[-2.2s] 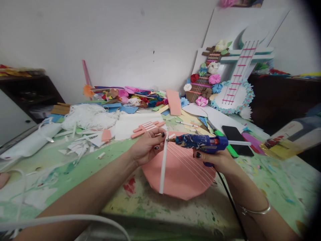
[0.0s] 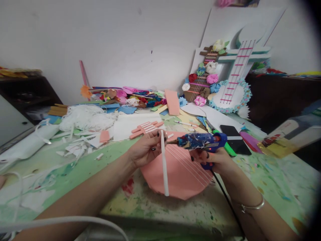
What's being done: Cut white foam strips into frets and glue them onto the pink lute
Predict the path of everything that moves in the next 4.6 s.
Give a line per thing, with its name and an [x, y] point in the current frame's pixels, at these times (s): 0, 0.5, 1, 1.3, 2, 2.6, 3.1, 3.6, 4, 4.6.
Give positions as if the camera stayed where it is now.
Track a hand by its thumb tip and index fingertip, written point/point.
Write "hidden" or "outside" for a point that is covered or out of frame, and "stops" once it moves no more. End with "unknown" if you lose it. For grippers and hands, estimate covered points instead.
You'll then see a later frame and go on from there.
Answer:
blue hot glue gun: [203, 141] [239, 166] [270, 187] [276, 197] stops
white fret strip: [165, 164] [157, 151] [163, 153] [159, 146] [169, 141] [172, 140] stops
pink paper lute: [176, 167] [176, 167] [176, 167] [176, 167] [178, 152] stops
left hand: [166, 137]/[164, 137] [160, 126]/[159, 129] [167, 128]/[164, 132] [168, 121]/[163, 126] [185, 127]/[183, 129] [191, 129]/[186, 130] stops

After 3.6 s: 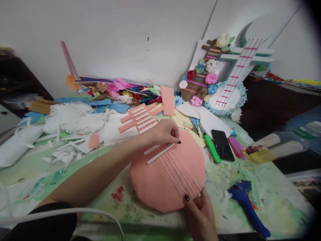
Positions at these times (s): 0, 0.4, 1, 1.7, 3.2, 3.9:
left hand: [181, 141]/[178, 144] [180, 142]/[177, 143] [180, 142]/[177, 143] [180, 141]/[177, 143] [178, 143]/[172, 138] [181, 143]/[172, 139]
right hand: [190, 194]/[193, 174] [190, 194]/[194, 174] [190, 195]/[194, 175] [191, 198]/[196, 176] [197, 199]/[193, 177] [196, 198]/[194, 176]

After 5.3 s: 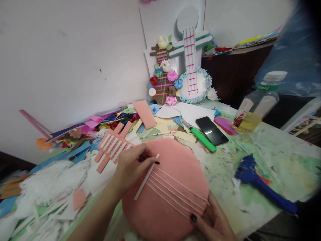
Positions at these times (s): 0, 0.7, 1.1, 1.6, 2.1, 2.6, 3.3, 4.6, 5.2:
white fret strip: [147, 177] [146, 175] [148, 169] [156, 169] [154, 170] [143, 173] [140, 182] stops
pink paper lute: [162, 187] [163, 183] [165, 182] [166, 180] [163, 181] [152, 187] [145, 196] stops
left hand: [157, 158]/[152, 158] [154, 161]/[149, 160] [145, 169]/[151, 164] [139, 217]/[141, 219] [135, 200]/[126, 169] [132, 195]/[121, 167] [129, 199]/[122, 168] [127, 199]/[125, 168] [126, 198]/[125, 168]
right hand: [197, 211]/[193, 180] [198, 211]/[198, 181] [197, 211]/[198, 180] [199, 210]/[200, 179] [196, 210]/[199, 179] [190, 222]/[194, 228] [162, 168]/[156, 166] [162, 166]/[160, 170] [162, 167]/[159, 171]

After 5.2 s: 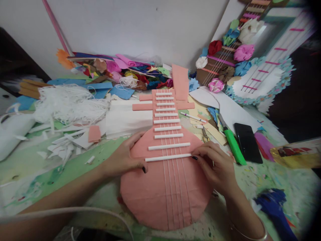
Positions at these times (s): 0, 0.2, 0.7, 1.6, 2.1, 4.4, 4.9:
left hand: [146, 162]/[151, 132] [149, 158]/[152, 133] [153, 157]/[154, 134] [154, 157]/[155, 136] [156, 156]/[157, 136] [151, 153]/[155, 139] [152, 156]/[155, 140]
right hand: [198, 155]/[194, 157] [198, 155]/[194, 157] [198, 156]/[195, 152] [192, 154]/[197, 137] [189, 154]/[194, 136] unknown

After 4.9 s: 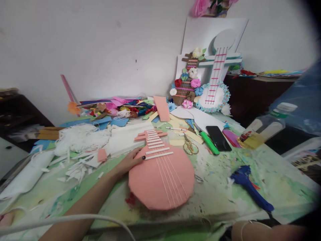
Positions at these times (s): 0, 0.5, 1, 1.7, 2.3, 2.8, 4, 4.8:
white fret strip: [159, 155] [158, 156] [157, 147] [159, 140] [169, 135] stops
pink paper lute: [161, 173] [158, 175] [154, 170] [158, 167] [170, 154] stops
left hand: [146, 156]/[148, 149] [146, 161]/[147, 145] [138, 145]/[136, 127] [134, 146]/[135, 134] [129, 143]/[128, 140] [124, 144]/[125, 139] unknown

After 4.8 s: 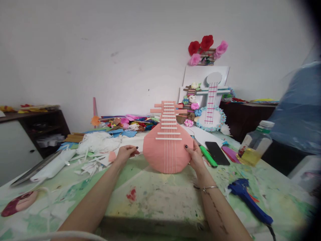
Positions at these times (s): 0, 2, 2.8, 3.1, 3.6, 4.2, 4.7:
white fret strip: [169, 139] hidden [169, 128] stops
pink paper lute: [168, 146] hidden [161, 133] stops
white paper sheet with rolled edge: [139, 147] [139, 147] [148, 143] [173, 133] [174, 136] [172, 135] [162, 153]
left hand: [138, 148]/[137, 150] [138, 152]/[140, 149] [141, 147]/[143, 145] [165, 174]/[171, 162] [153, 158]/[154, 150] [147, 150]/[150, 147] [153, 166]/[155, 155]

